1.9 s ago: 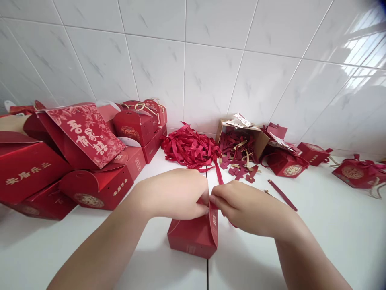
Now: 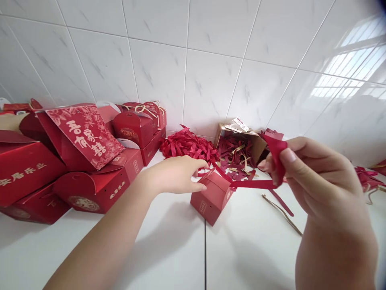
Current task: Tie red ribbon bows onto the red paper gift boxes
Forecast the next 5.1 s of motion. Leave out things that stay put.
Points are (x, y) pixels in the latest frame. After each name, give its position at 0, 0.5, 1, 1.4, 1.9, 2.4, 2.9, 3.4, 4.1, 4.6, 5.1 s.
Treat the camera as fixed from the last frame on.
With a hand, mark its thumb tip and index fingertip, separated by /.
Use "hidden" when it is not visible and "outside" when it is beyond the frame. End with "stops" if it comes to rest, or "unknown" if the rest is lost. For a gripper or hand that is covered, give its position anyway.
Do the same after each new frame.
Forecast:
red satin ribbon: (253, 184) (245, 192) (239, 197) (236, 201) (236, 203) (237, 204) (237, 205) (235, 204) (203, 171) (214, 172) (210, 175)
left hand: (207, 186)/(209, 170) (202, 179)/(203, 179) (197, 179)/(204, 171) (198, 180)/(201, 169) (199, 180)/(199, 174) (205, 170)/(202, 175) (206, 170)/(204, 173) (204, 169)/(203, 173) (168, 157)/(163, 157) (205, 172)/(207, 169) (202, 179)/(200, 180)

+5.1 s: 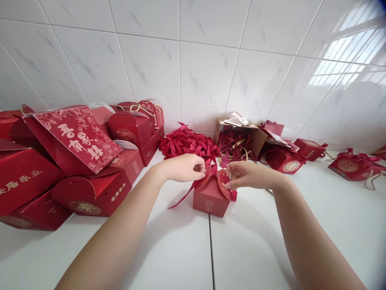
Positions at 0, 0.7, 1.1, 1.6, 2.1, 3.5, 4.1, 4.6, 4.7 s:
small red gift box: (212, 194) (211, 193) (211, 193) (213, 194) (212, 199) (227, 210) (221, 209) stops
red satin ribbon: (211, 172) (218, 173) (220, 175) (218, 175) (214, 170) (226, 181) (222, 181) stops
left hand: (202, 176)/(200, 178) (197, 165)/(197, 161) (201, 166)/(194, 165) (198, 159)/(178, 166) (199, 127)/(207, 131) (198, 117)/(196, 123) (192, 113)/(185, 115) (192, 113)/(185, 116) (193, 113)/(189, 117)
right hand: (224, 187)/(231, 183) (234, 189)/(245, 184) (243, 182)/(253, 188) (248, 165)/(255, 178) (278, 122)/(255, 132) (268, 129)/(271, 111) (275, 127)/(278, 114) (289, 123)/(286, 122) (283, 124)/(283, 125)

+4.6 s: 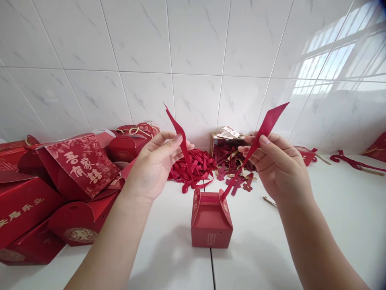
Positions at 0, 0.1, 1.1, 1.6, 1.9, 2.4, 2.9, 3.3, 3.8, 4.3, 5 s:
small red gift box: (211, 221) (211, 220) (209, 222) (210, 220) (210, 219) (213, 216) (213, 211) (210, 200) (211, 200) (212, 200) (203, 186)
red satin ribbon: (211, 194) (211, 195) (206, 177) (207, 175) (208, 194) (211, 196) (211, 192) (209, 179) (211, 185) (211, 186) (205, 168)
left hand: (182, 137)/(177, 139) (184, 137)/(181, 140) (203, 162)/(203, 156) (174, 164)/(176, 163) (149, 190)/(156, 191) (194, 200)/(180, 199) (205, 202)/(193, 188) (202, 180)/(196, 180) (207, 190)/(192, 190) (191, 194)/(185, 194) (204, 169)/(207, 172)
right hand: (261, 139)/(259, 138) (257, 140)/(257, 140) (222, 173)/(209, 172) (247, 167)/(245, 173) (269, 193)/(275, 197) (235, 186)/(245, 191) (218, 199)/(226, 190) (216, 182)/(226, 179) (221, 189)/(233, 182) (231, 190)/(244, 195) (212, 171)/(211, 176)

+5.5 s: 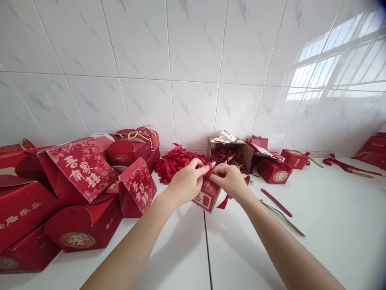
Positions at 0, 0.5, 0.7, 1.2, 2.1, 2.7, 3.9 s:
small red gift box: (207, 194) (214, 217) (210, 211) (213, 208) (210, 207) (205, 205) (204, 207)
red satin ribbon: (209, 171) (212, 185) (212, 185) (212, 184) (210, 186) (205, 184) (205, 189)
left hand: (201, 175)/(212, 172) (210, 185)/(213, 191) (210, 188)/(213, 193) (208, 185)/(213, 188) (206, 186)/(202, 189) (204, 181)/(192, 188) (201, 184)/(186, 191)
right hand: (210, 176)/(209, 180) (216, 191)/(219, 193) (217, 193)/(219, 195) (216, 190)/(224, 193) (219, 185)/(219, 186) (213, 183)/(216, 189) (216, 194)/(222, 197)

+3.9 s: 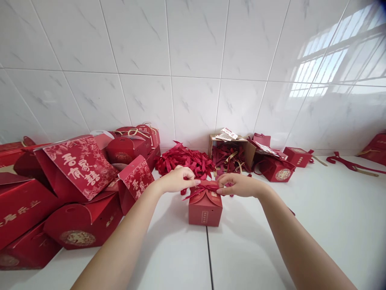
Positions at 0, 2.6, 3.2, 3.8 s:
small red gift box: (205, 206) (332, 171) stops
red satin ribbon: (206, 188) (342, 160) stops
red floral gift box: (136, 183) (162, 175) (209, 179) (203, 181)
left hand: (201, 182)/(186, 189) (162, 162)/(154, 163) (207, 153)/(183, 130) (198, 148)/(197, 149)
right hand: (217, 192)/(224, 195) (242, 149)/(242, 144) (228, 154)/(236, 133) (232, 150)/(232, 149)

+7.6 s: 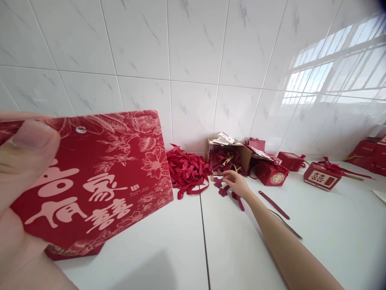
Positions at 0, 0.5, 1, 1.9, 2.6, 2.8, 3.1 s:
red floral gift box: hidden hidden (138, 177) (205, 187) (215, 191) (221, 193) (222, 195)
gold strap with metal fastener: (221, 177) (231, 180) (231, 162) (223, 199) (230, 188) (232, 188) (227, 189)
right hand: (223, 180)/(223, 175) (223, 163)/(223, 160) (231, 150)/(231, 143) (227, 189)/(222, 192) (233, 187)/(262, 163) (234, 190)/(251, 183) (234, 198)/(251, 194)

